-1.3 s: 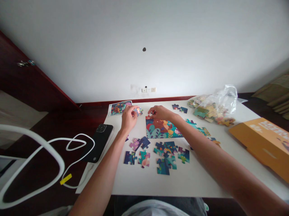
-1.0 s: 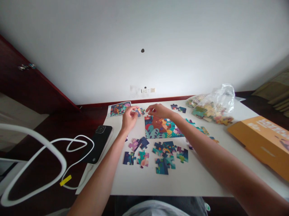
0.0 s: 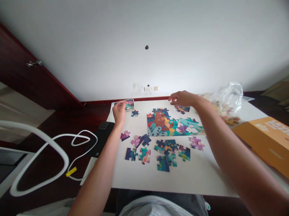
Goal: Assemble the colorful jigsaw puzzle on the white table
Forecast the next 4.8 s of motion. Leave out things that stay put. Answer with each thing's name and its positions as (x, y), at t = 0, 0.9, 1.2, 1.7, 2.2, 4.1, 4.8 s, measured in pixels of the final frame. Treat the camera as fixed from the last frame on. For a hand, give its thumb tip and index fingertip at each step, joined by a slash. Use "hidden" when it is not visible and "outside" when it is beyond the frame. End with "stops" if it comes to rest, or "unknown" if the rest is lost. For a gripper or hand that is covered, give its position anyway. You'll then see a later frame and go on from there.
teal puzzle piece with orange stripe: (160, 146) (160, 146) (160, 146) (160, 146) (160, 146) (154, 148) (154, 147)
right hand: (172, 103)/(169, 101) (187, 85)/(183, 85) (172, 123)/(168, 120) (163, 152)/(158, 140) (147, 137)/(144, 132) (151, 146)/(151, 138) (177, 109)/(176, 104)

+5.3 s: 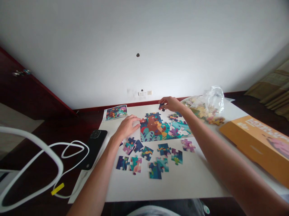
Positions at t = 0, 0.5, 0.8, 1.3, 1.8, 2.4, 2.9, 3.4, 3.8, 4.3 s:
dark purple edge puzzle piece: (162, 107) (145, 117) (144, 118) stops
left hand: (140, 124)/(142, 121) (143, 126)/(146, 127) (142, 124)/(145, 120) (143, 123)/(145, 119) (143, 123)/(144, 119) (143, 122)/(144, 120) (143, 123)/(144, 120) (138, 119)/(139, 116) (123, 115)/(125, 113) (133, 117)/(135, 118)
right hand: (163, 107)/(159, 104) (148, 115)/(146, 112) (148, 115)/(144, 113) (147, 115)/(143, 116) (146, 116)/(144, 116) (145, 117)/(144, 116) (171, 109)/(170, 107) (179, 116)/(179, 112) (177, 109)/(180, 109) (156, 126)/(153, 122)

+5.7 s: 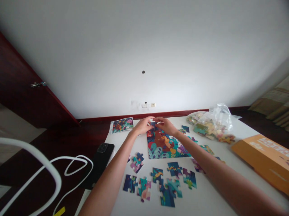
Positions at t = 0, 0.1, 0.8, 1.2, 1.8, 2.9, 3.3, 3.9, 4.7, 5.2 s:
left hand: (152, 127)/(155, 118) (150, 125)/(152, 118) (146, 126)/(149, 122) (145, 126)/(150, 125) (147, 126)/(149, 125) (151, 131)/(150, 126) (151, 132)/(150, 127) (151, 132)/(151, 125) (146, 132)/(148, 124) (147, 138)/(151, 126)
right hand: (157, 124)/(153, 121) (157, 124)/(154, 120) (157, 128)/(153, 127) (157, 128)/(153, 125) (157, 128)/(152, 126) (156, 128)/(151, 126) (156, 130)/(151, 128) (177, 122)/(174, 120) (155, 178)/(154, 164) unknown

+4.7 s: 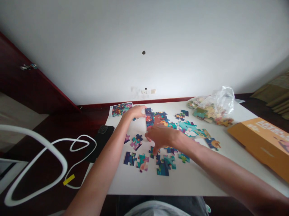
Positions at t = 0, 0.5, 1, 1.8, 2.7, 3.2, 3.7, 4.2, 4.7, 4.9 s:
teal and navy puzzle piece: (163, 168) (163, 168) (157, 163) (158, 113) (137, 125) stops
teal and purple puzzle piece: (138, 139) (138, 139) (138, 139) (138, 139) (138, 139) (139, 140) (135, 134) stops
left hand: (145, 116)/(148, 108) (146, 122)/(150, 110) (146, 122)/(150, 110) (147, 121)/(149, 109) (138, 113)/(140, 107) (139, 116)/(143, 110) unknown

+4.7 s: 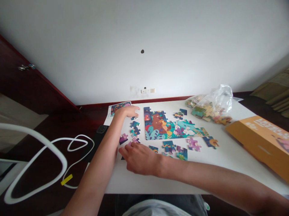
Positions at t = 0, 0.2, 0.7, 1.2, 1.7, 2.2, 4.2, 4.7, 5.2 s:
navy corner puzzle piece: (124, 156) (126, 153) (156, 106) (152, 109) stops
left hand: (138, 116)/(141, 110) (137, 116)/(141, 110) (139, 115)/(142, 110) (148, 116)/(150, 108) (148, 117)/(150, 111) (148, 117)/(150, 110) (137, 115)/(139, 109) (137, 118)/(139, 109) (140, 110)/(140, 104)
right hand: (127, 159)/(124, 155) (130, 153)/(127, 152) (159, 107)/(155, 103) (156, 110)/(154, 107) (158, 110)/(151, 109) (158, 110)/(153, 105) unknown

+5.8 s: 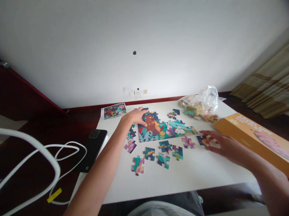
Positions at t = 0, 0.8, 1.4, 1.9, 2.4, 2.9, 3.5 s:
navy and orange puzzle piece: (204, 141) (155, 106) (152, 109) stops
right hand: (206, 145)/(198, 134) (156, 107)/(154, 104) (153, 108)/(151, 106) (153, 109)/(151, 107) (154, 110)/(151, 108) (163, 103)/(158, 102) (173, 113)/(169, 110)

